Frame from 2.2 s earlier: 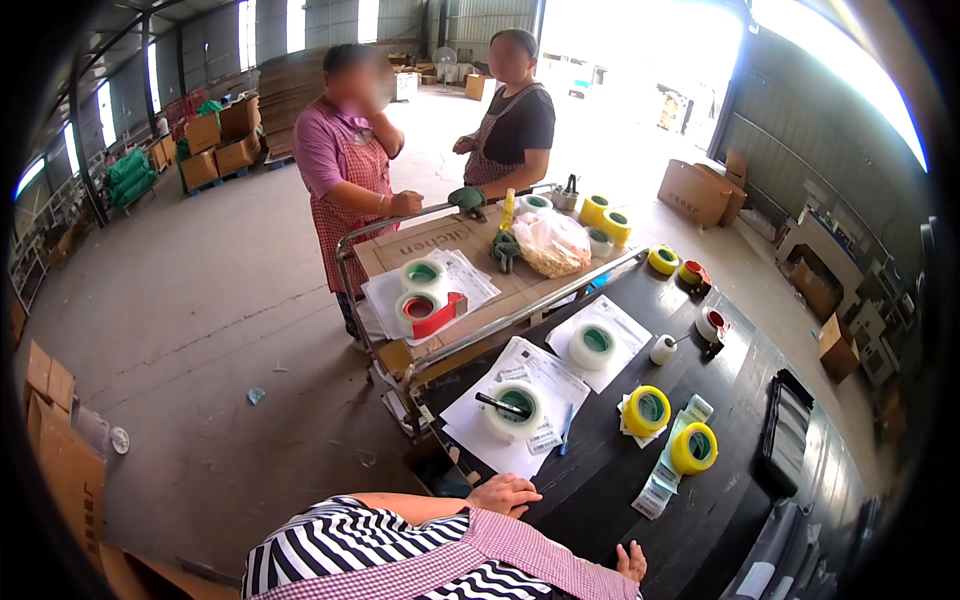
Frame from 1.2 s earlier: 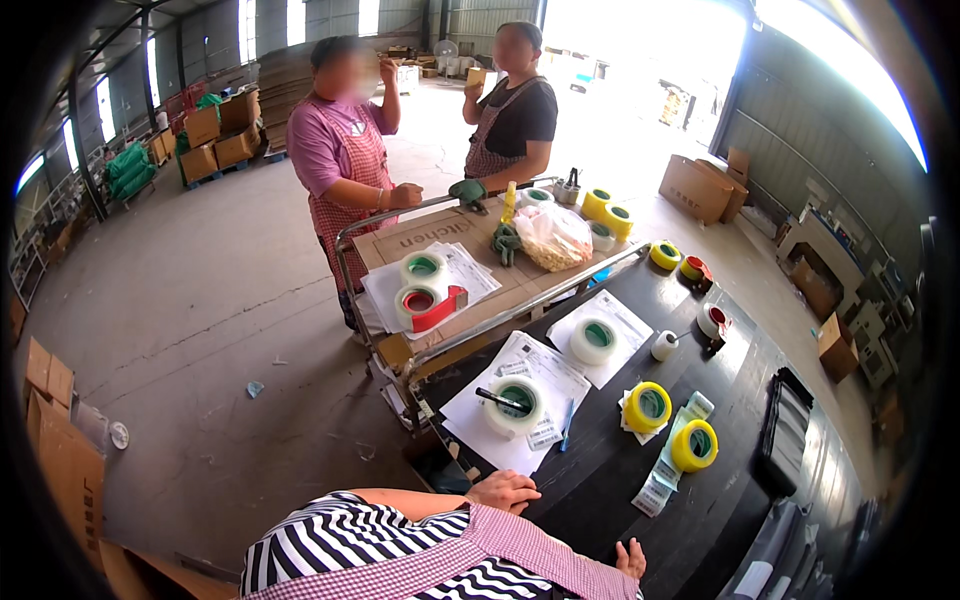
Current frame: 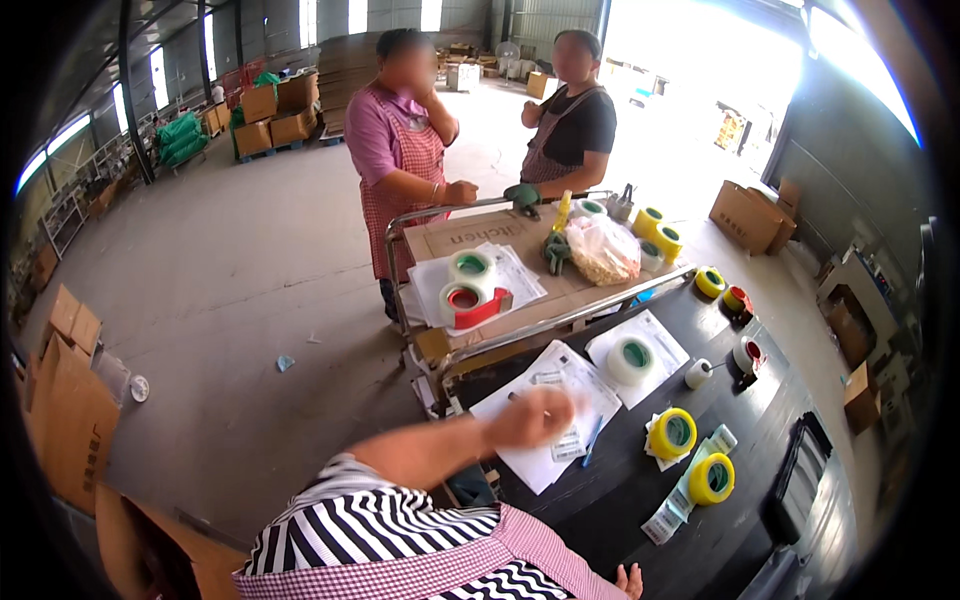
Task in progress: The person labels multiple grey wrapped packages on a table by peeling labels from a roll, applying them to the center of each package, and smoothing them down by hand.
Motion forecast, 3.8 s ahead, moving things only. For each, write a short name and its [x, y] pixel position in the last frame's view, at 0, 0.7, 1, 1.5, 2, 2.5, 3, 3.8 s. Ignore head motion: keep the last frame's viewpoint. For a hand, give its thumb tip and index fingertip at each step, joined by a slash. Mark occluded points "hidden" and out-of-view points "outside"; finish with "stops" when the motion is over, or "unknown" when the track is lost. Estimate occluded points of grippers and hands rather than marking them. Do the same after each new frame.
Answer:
strip of barcode labels: [564, 438] [564, 438] [564, 438] [564, 438] [564, 438] [553, 404] [586, 403] [656, 418]
left hand: [562, 425]/[568, 415] [526, 518]/[540, 511] [525, 518]/[538, 512] [526, 516]/[538, 510] [531, 495]/[544, 489] [522, 440]/[535, 427] [517, 442]/[533, 427] [566, 446]/[576, 429]
right hand: [608, 583]/[620, 568] [613, 580]/[622, 567] [610, 584]/[617, 571] [612, 578]/[620, 566] [608, 574]/[627, 557] [566, 444]/[584, 419] [602, 440]/[605, 429] [639, 460]/[642, 424]

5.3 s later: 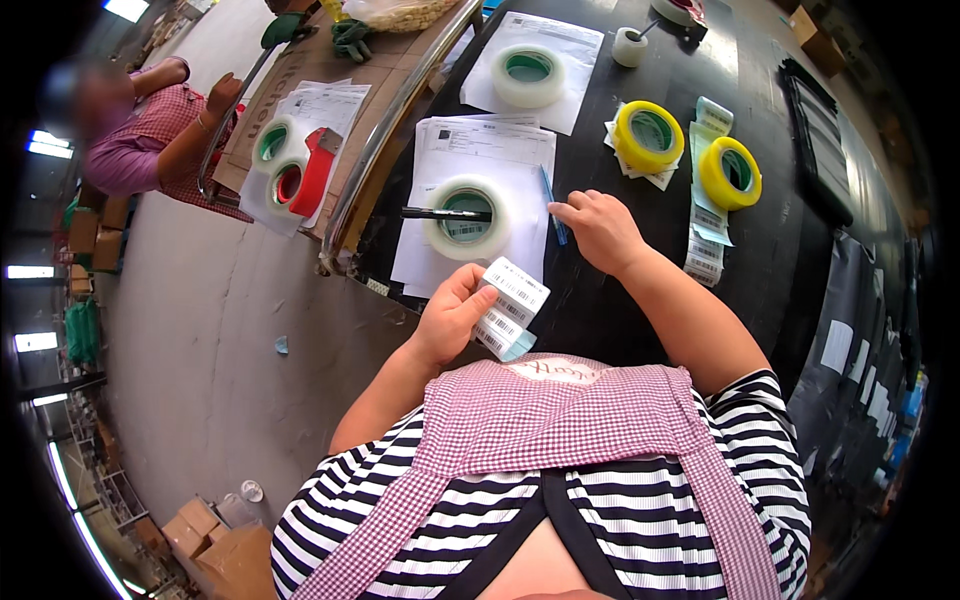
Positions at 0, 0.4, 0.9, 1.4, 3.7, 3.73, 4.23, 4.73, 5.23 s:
strip of barcode labels: [507, 307] [480, 271] [486, 267] [487, 265] [807, 495] [808, 495] [808, 495] [799, 415] [818, 404]
blue pen: [552, 206] [554, 200] [568, 149] [578, 156] [531, 229] stops
small barcode sticker: hidden hidden hidden hidden hidden hidden [835, 514] [864, 479] [860, 317]
left hand: [496, 289]/[505, 288] [463, 255]/[471, 246] [470, 259]/[477, 249] [472, 258]/[480, 248] [815, 467]/[806, 465] [815, 466]/[806, 464] [814, 465]/[804, 462] [804, 390]/[799, 388] [824, 401]/[823, 394]
right hand: [574, 223]/[557, 211] [566, 203]/[561, 200] [547, 154]/[549, 152] [556, 157]/[560, 154] [814, 467]/[820, 468] [814, 468]/[821, 468] [811, 483]/[819, 476] [848, 441]/[857, 435] [846, 304]/[852, 285]

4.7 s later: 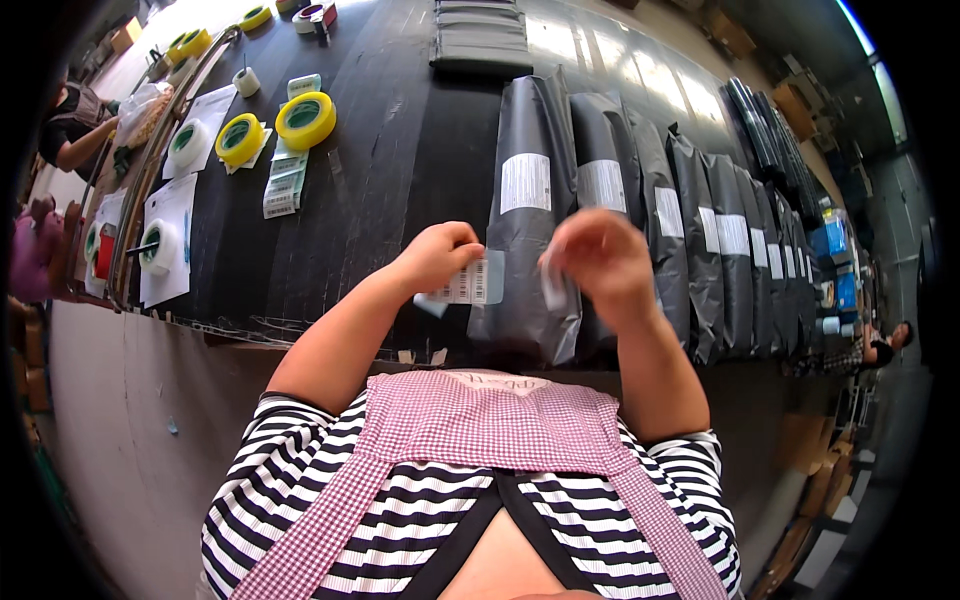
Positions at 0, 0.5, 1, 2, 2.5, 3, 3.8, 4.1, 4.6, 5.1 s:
strip of barcode labels: [466, 280] [531, 267] [534, 268] [537, 265] [526, 267] [536, 258] [540, 253] [579, 234] [598, 220] [582, 222]
small barcode sticker: [550, 285] [550, 139] [552, 141] [551, 147] [539, 140] [535, 140] stops
left hand: [483, 253]/[479, 256] [576, 261]/[569, 255] [572, 260]/[564, 256] [575, 263]/[570, 262] [562, 260]/[559, 253] [572, 257]/[568, 252] [565, 236]/[562, 231] [583, 196]/[579, 198] [604, 205]/[604, 160] [600, 221]/[585, 213]
right hand: [556, 267]/[560, 247] [546, 143]/[550, 122] [547, 148]/[550, 127] [551, 143]/[567, 105] [542, 122]/[547, 100] [527, 175]/[537, 134] [581, 220]/[583, 192] [592, 231]/[605, 201] [618, 216]/[626, 166] [596, 218]/[600, 215]

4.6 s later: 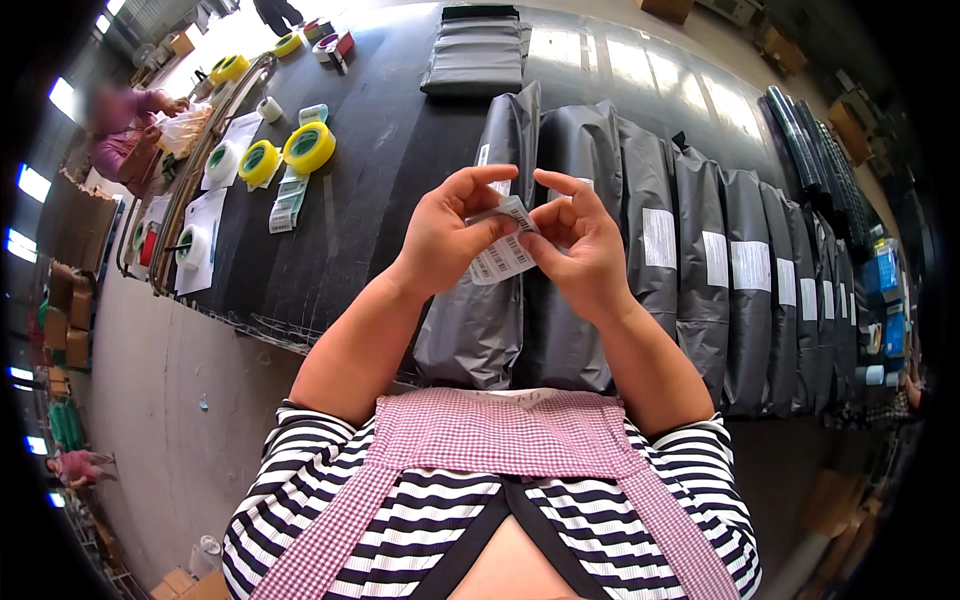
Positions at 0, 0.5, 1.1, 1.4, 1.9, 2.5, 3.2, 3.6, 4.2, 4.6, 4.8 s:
strip of barcode labels: [501, 244] [508, 246] [466, 242] [495, 264] [492, 263] [496, 261] [477, 241] [541, 270] stops
small barcode sticker: hidden [519, 229] [554, 216] [563, 211] [552, 207] [560, 203] [610, 123] [572, 156] [577, 159] stops
left hand: [510, 227]/[513, 176] [517, 245]/[498, 236] [513, 267]/[503, 265] [518, 292]/[523, 294] [515, 292]/[521, 292] [517, 289]/[523, 291] [502, 276]/[501, 272] [588, 279]/[586, 266] [601, 282]/[596, 272] stops
right hand: [525, 239]/[536, 180] [533, 241]/[538, 238] [562, 209]/[567, 209] [572, 207]/[577, 205] [567, 206]/[571, 205] [568, 206]/[574, 202] [625, 133]/[622, 127] [574, 161]/[576, 150] [580, 169]/[583, 149] [579, 177]/[582, 148] [575, 166]/[591, 123]

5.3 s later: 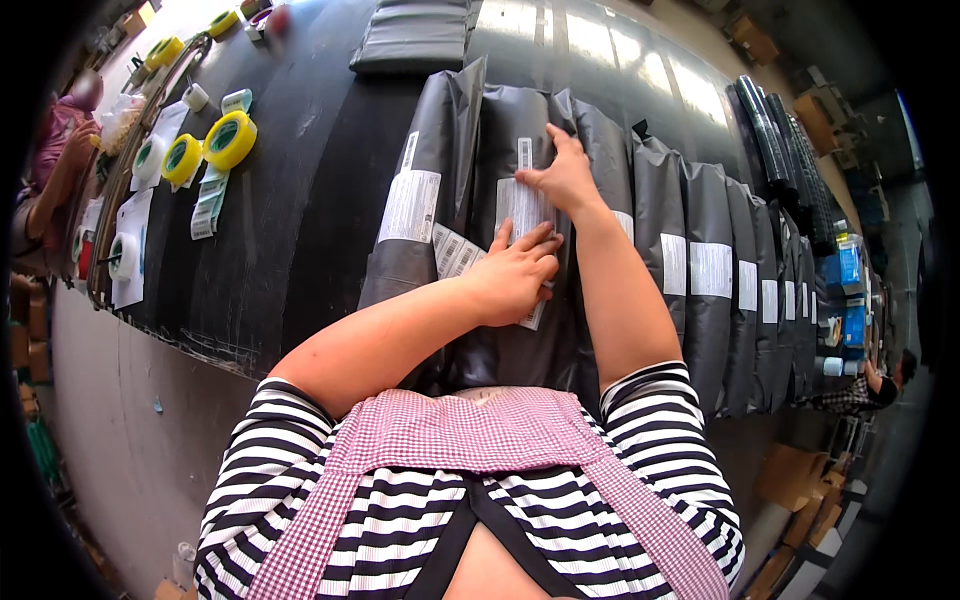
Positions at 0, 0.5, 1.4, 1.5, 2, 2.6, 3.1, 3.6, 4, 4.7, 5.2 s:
strip of barcode labels: [483, 274] [497, 251] [583, 295] [593, 289] [577, 295] [580, 333] [573, 331] [578, 322] [578, 326] [579, 329] [624, 318]
small barcode sticker: hidden hidden hidden [645, 319] [703, 261] [633, 196] [623, 194] [607, 187] [611, 194] [622, 194] [622, 194]
left hand: [544, 292]/[542, 276] [551, 264]/[536, 248] [596, 289]/[587, 272] [602, 290]/[594, 274] [612, 276]/[578, 269] [610, 320]/[623, 294] [602, 319]/[616, 294] [614, 313]/[618, 290] [614, 314]/[619, 294] [612, 315]/[625, 294] [657, 309]/[640, 285]
right hand: [520, 174]/[552, 129] [551, 281]/[567, 242] [606, 296]/[607, 290] [617, 294]/[618, 294] [667, 239]/[671, 233] [605, 188]/[610, 165] [596, 200]/[608, 171] [592, 162]/[614, 150] [590, 202]/[607, 174] [595, 191]/[621, 170] [653, 326]/[657, 308]

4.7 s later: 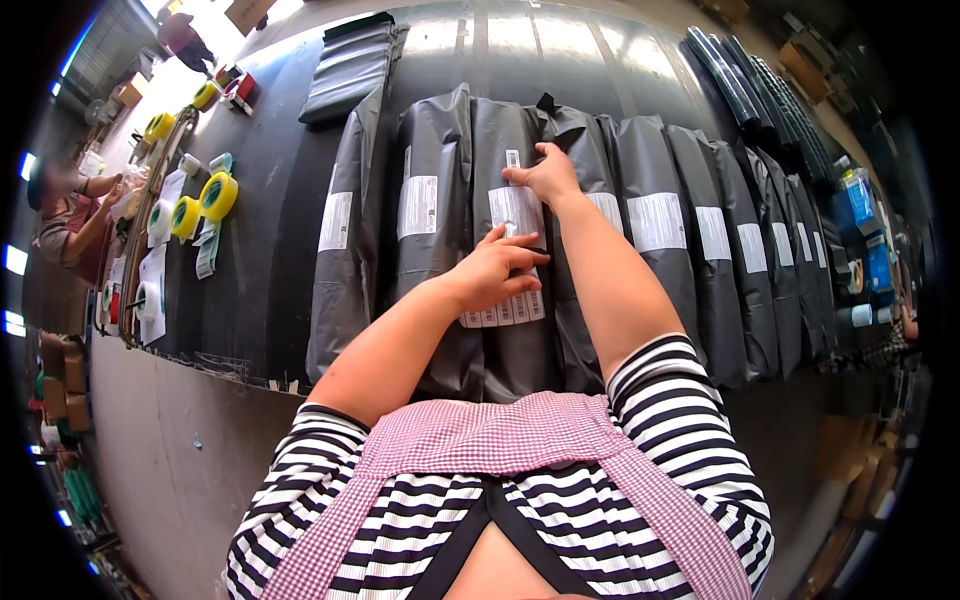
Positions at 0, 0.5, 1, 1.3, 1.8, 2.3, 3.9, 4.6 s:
strip of barcode labels: [502, 306] [518, 281] [575, 268] [596, 284] [579, 311] hidden [657, 280] [661, 299]
small barcode sticker: hidden hidden [601, 258] [622, 179] [581, 170] stops
small barcode sticker: hidden hidden hidden hidden hidden hidden [661, 167] [634, 174]
left hand: [533, 286]/[548, 263] [549, 263]/[532, 245] [586, 250]/[569, 246] [617, 270]/[597, 263] [598, 294]/[589, 290] unknown
right hand: [506, 173]/[538, 147] [550, 283]/[555, 264] [604, 259]/[604, 253] [620, 184]/[617, 178] [576, 178]/[577, 172] [573, 189]/[574, 173] [665, 175]/[661, 172] [638, 182]/[638, 175]

